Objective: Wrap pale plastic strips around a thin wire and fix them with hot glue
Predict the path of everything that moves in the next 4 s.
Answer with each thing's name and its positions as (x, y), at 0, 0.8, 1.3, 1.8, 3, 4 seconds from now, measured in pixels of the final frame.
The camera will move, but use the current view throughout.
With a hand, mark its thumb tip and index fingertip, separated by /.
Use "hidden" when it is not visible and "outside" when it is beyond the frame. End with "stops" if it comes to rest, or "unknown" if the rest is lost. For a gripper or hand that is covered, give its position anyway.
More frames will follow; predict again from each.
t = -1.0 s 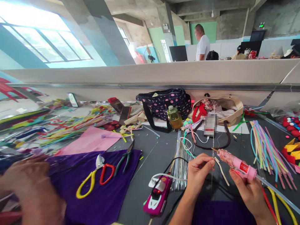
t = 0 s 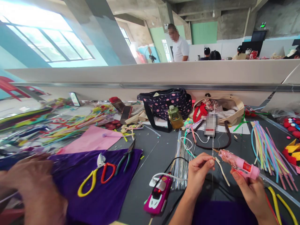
pink hot glue gun: (238, 163) (238, 163) (234, 163) (240, 159) (192, 129) hidden
thin wire with wrapped tip: (213, 145) (209, 146) (207, 145) (207, 146) outside (109, 158)
left hand: (215, 162)/(215, 163) (211, 159)/(213, 159) (209, 156)/(211, 158) (209, 156)/(210, 157) outside (107, 180)/(117, 179)
right hand: (234, 175)/(230, 166) (234, 174)/(229, 168) (231, 174)/(226, 169) (235, 170)/(232, 166) (191, 131)/(193, 130) unknown

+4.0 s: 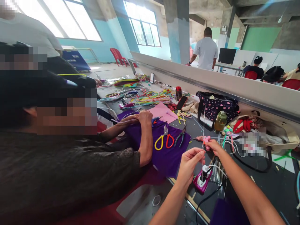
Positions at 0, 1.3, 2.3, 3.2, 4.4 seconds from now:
thin wire with wrapped tip: (203, 139) outside outside outside (265, 195)
left hand: (205, 152)/(204, 154) (299, 180)/(289, 173) outside outside (245, 219)/(243, 216)

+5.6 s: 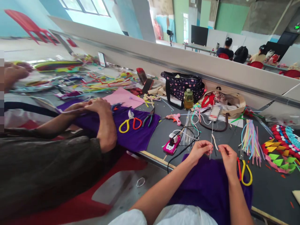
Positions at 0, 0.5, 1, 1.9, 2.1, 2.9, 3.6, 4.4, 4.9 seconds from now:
thin wire with wrapped tip: (211, 137) (214, 140) (215, 142) (216, 142) (216, 142) (217, 143) (217, 143) (219, 148) (221, 150)
left hand: (213, 146)/(213, 147) (214, 149)/(214, 151) (215, 151)/(214, 153) (216, 152)/(215, 154) (216, 152)/(216, 154) (217, 154)/(216, 155) (216, 157)/(215, 157) (216, 163)/(216, 163) (217, 166)/(216, 165)
right hand: (221, 147)/(219, 148) (213, 145)/(212, 146) (221, 142)/(220, 141) (221, 144)/(218, 140) (220, 144)/(217, 140) (216, 145)/(216, 145) (216, 146)/(216, 146) (226, 137)/(224, 139) (228, 135)/(228, 137)

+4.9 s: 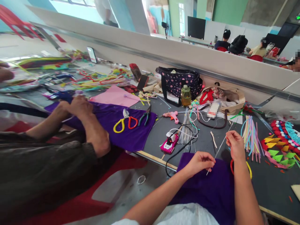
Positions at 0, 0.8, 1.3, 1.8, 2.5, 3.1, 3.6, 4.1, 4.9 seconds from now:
thin wire with wrapped tip: (220, 148) (220, 150) (217, 147) (217, 147) (217, 147) (217, 147) (217, 147) (217, 145) (213, 144)
left hand: (216, 165)/(215, 163) (217, 161)/(217, 162) (217, 156)/(216, 155) (217, 156)/(216, 155) (217, 155)/(216, 154) (218, 155)/(216, 155) (217, 155)/(215, 154) (218, 155)/(217, 155) (215, 151)/(214, 150)
right hand: (227, 133)/(227, 135) (227, 134)/(227, 137) (225, 143)/(224, 143) (222, 145)/(224, 144) (220, 145)/(219, 147) (217, 147)/(216, 148) (219, 147)/(218, 147) (218, 147)/(217, 148) (231, 156)/(230, 162)

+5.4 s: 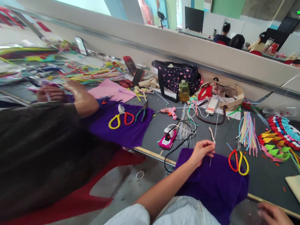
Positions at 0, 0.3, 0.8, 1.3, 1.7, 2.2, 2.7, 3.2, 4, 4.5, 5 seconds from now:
thin wire with wrapped tip: (214, 139) (218, 142) (219, 145) (219, 145) (221, 144) (230, 149) (232, 149) (232, 144) (221, 134) (219, 131) (234, 133)
pale cream plastic strip: (212, 134) (212, 134) (212, 134) (212, 134) (212, 134) (212, 134) (214, 137) (221, 139) (216, 126) (216, 127) (221, 132)
left hand: (216, 146)/(215, 145) (219, 149)/(218, 148) (219, 153)/(219, 152) (220, 155)/(218, 153) (219, 158)/(217, 160) (209, 131)/(210, 128) (211, 126)/(210, 126) (215, 127)/(215, 127) (213, 121)/(211, 122) stops
right hand: (258, 207)/(258, 207) (239, 164)/(236, 163) (220, 139)/(218, 140) (221, 136)/(220, 137) (222, 138)/(222, 136) (233, 140)/(231, 139) (236, 143)/(234, 140) (234, 138)/(232, 137) (220, 131)/(219, 129) (217, 132)/(218, 129) (235, 129)/(235, 128)

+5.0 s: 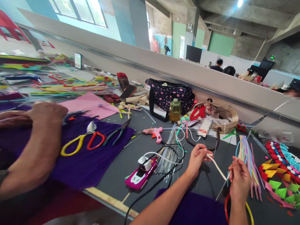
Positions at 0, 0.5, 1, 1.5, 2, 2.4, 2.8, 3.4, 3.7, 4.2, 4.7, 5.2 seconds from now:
thin wire with wrapped tip: (233, 166) (216, 157) (215, 158) (214, 157) (216, 155) (214, 153) (215, 151) (215, 154) (216, 155) (215, 154) (220, 156) (220, 155)
pale cream plastic strip: (217, 167) (216, 181) (215, 182) (214, 182) (211, 187) (209, 187) (209, 188) (211, 189) (211, 190) (210, 185) (220, 183) (223, 183)
left hand: (208, 148)/(205, 148) (212, 153)/(209, 153) (214, 156)/(210, 154) (215, 157)/(209, 154) (216, 158)/(211, 156) (214, 159)/(210, 154) (214, 160)/(210, 156) (215, 160)/(211, 156) (216, 161)/(211, 157) (214, 157)/(211, 156) (215, 163)/(219, 160) (218, 164)/(218, 165)
right hand: (235, 162)/(234, 158) (215, 164)/(219, 155) (211, 163)/(214, 158) (213, 164)/(218, 155) (243, 139)/(243, 134) (231, 126)/(228, 122) (228, 125)/(223, 124) (228, 123)/(226, 126) (230, 125)/(227, 126) (228, 127)/(228, 129) (236, 124)/(237, 127) (236, 123)/(237, 126)

